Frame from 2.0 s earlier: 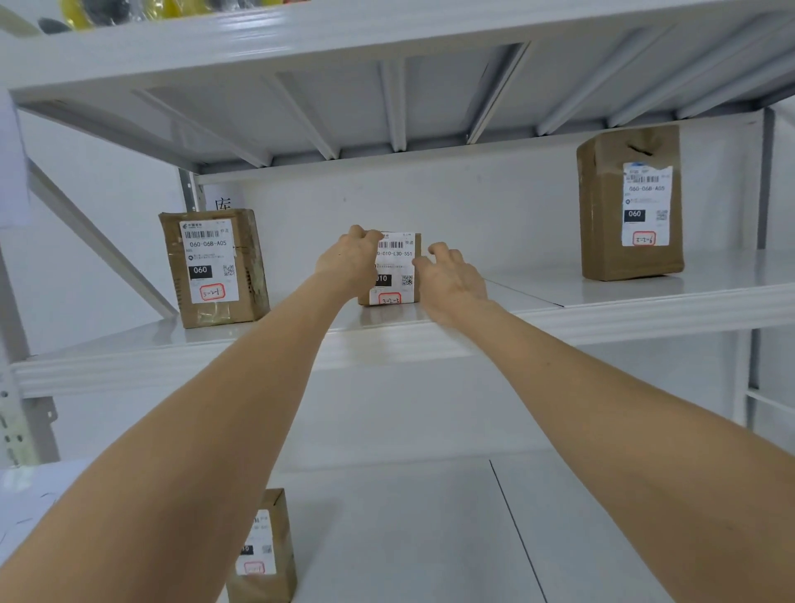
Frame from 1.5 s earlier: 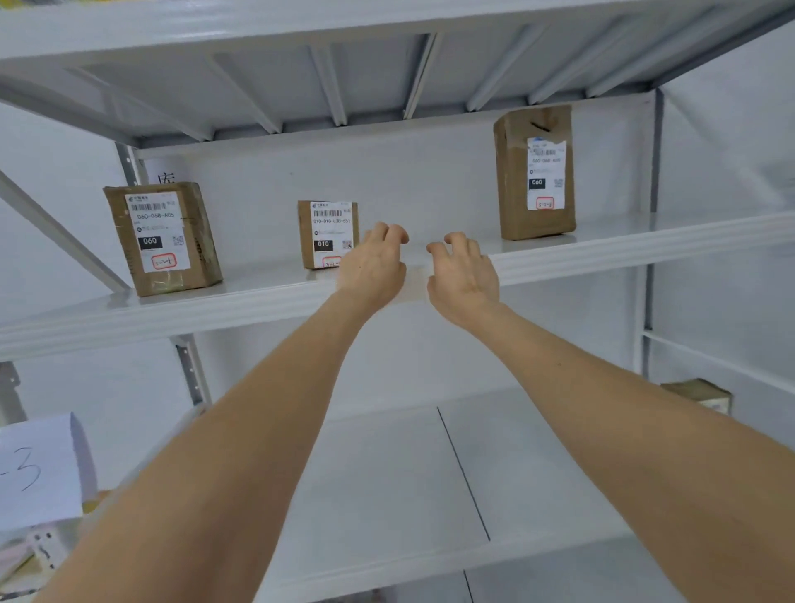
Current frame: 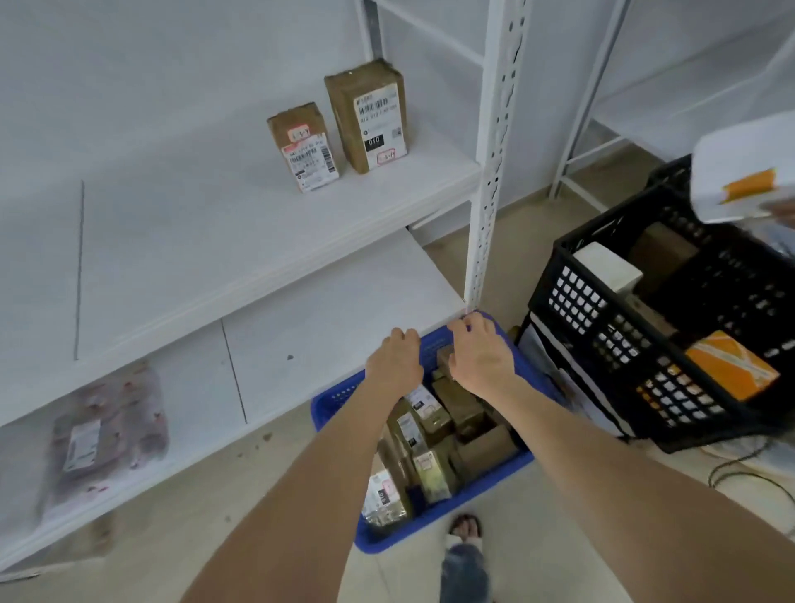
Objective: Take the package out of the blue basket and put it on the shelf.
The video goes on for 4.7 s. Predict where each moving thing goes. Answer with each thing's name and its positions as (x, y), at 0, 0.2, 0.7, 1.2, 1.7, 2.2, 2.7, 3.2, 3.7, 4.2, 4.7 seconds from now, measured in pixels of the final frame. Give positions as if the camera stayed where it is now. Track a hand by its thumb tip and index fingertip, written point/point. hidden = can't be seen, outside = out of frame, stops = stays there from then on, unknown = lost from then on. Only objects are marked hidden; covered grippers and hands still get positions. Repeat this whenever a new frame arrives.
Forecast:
brown box with large 010 label marked 3-2-2: (445, 358) (445, 358) (445, 358) (462, 355) (447, 358) (417, 335) (396, 262) (265, 173) outside hidden hidden
left hand: (412, 359)/(411, 341) (431, 357)/(428, 342) (454, 368)/(442, 357) (450, 356)/(441, 360) (437, 353)/(431, 364) (418, 333)/(389, 332) (346, 279)/(361, 289) (199, 231)/(218, 218) outside unknown
right hand: (454, 347)/(454, 319) (466, 342)/(467, 322) (467, 369)/(477, 361) (459, 352)/(460, 360) (445, 342)/(447, 364) (430, 307)/(433, 331) (422, 279)/(420, 281) (300, 194)/(310, 180) outside unknown

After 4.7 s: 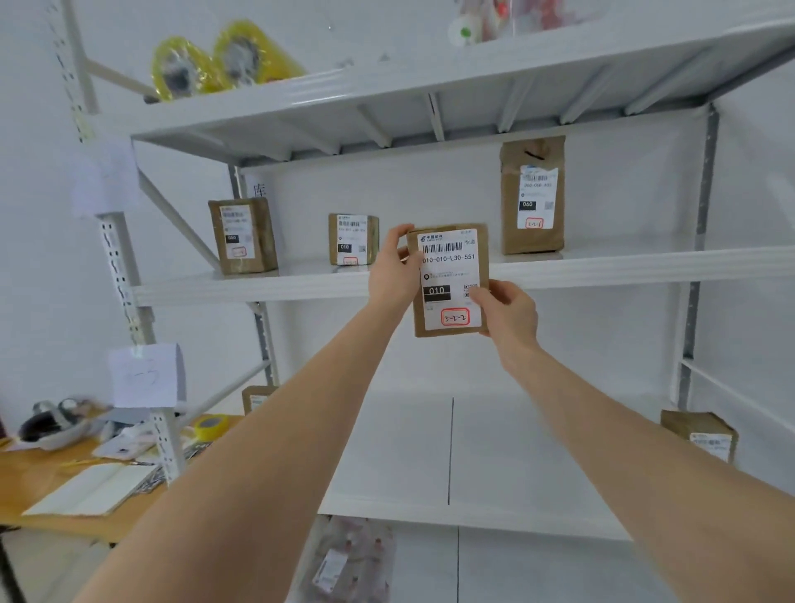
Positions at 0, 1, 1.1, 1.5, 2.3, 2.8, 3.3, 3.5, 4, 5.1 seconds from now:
brown box with large 010 label marked 3-2-2: (448, 280) (298, 221) (289, 227) (279, 240) (276, 241) (279, 241) (284, 240) (285, 239) (286, 238) (274, 239)
left hand: (414, 253)/(411, 229) (281, 200)/(275, 181) (276, 205)/(268, 188) (272, 221)/(265, 207) (272, 227)/(282, 202) (277, 229)/(287, 203) (280, 229)/(293, 206) (281, 229)/(295, 203) (284, 228)/(295, 204) (276, 229)/(288, 207)
right hand: (470, 287)/(478, 282) (317, 228)/(319, 227) (309, 234)/(311, 234) (301, 246)/(305, 246) (305, 254)/(300, 241) (310, 255)/(304, 239) stops

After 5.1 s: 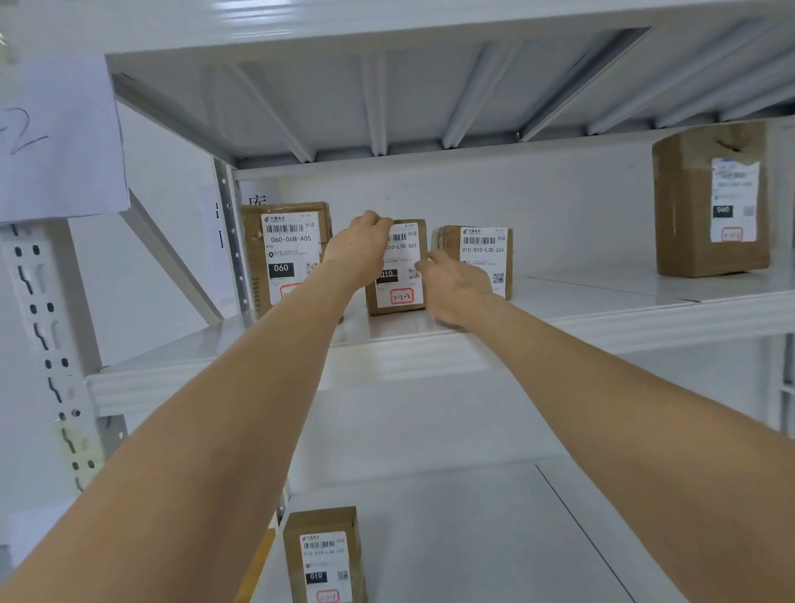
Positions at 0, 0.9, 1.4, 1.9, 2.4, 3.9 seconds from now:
left hand: (369, 251)/(385, 215) (740, 369)/(745, 346) outside outside outside outside
right hand: (445, 290)/(424, 265) outside outside outside outside outside

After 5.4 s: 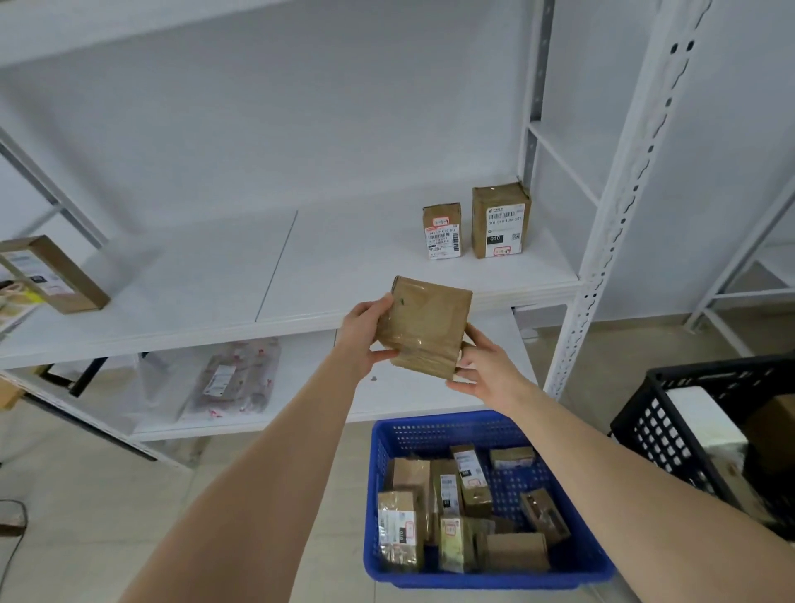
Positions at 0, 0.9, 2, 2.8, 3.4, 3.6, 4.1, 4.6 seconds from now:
flat taped brown box with 010 label: (425, 326) (433, 367) (421, 242) outside outside outside outside outside
left hand: (394, 299)/(392, 310) (404, 349)/(420, 344) (382, 185)/(368, 168) outside outside outside outside outside
right hand: (453, 359)/(458, 324) (463, 300)/(459, 321) (459, 295)/(462, 281) (586, 2)/outside outside outside outside outside

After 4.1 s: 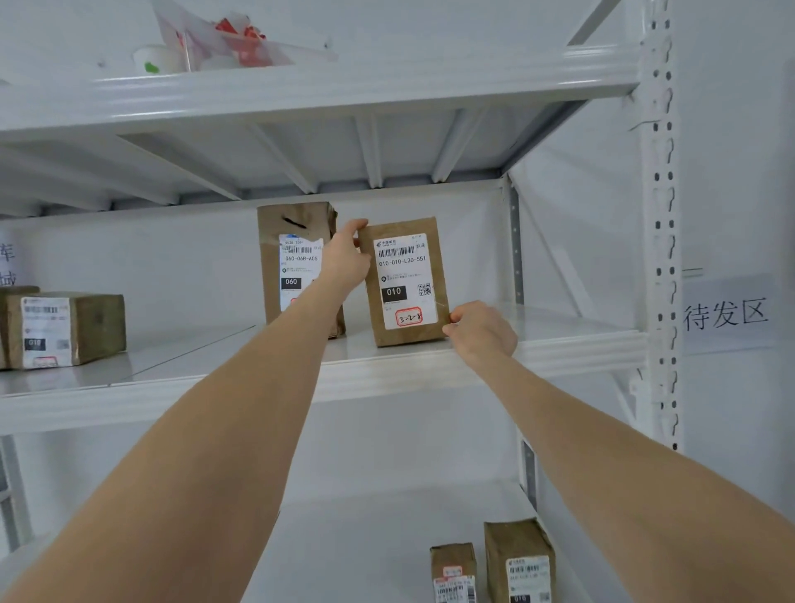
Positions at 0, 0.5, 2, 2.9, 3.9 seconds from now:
left hand: (363, 252)/(362, 218) (390, 268)/(378, 223) (389, 261)/(403, 223) (384, 262)/(398, 227) (385, 272)/(398, 226)
right hand: (453, 325)/(452, 328) (466, 326)/(459, 319) (443, 314)/(436, 287) (438, 304)/(431, 283) (434, 307)/(427, 284)

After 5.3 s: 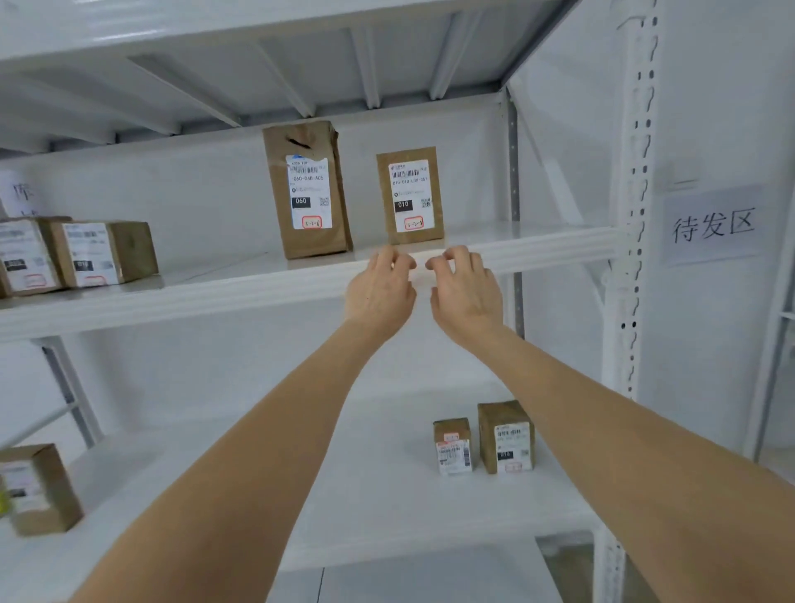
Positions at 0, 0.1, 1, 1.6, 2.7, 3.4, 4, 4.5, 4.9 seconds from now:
long brown box with 060 label at one end: hidden hidden outside outside outside (489, 543) (508, 462) (494, 490) (455, 480)
left hand: (403, 279)/(405, 260) (401, 325)/(402, 305) outside outside outside (457, 525)/(454, 542) (459, 484)/(444, 460) (453, 453)/(419, 433) (393, 455)/(381, 452)
right hand: (441, 285)/(432, 259) (442, 329)/(432, 301) outside outside outside (503, 517)/(498, 522) (517, 469)/(506, 472) (492, 447)/(495, 420) (495, 460)/(493, 468)

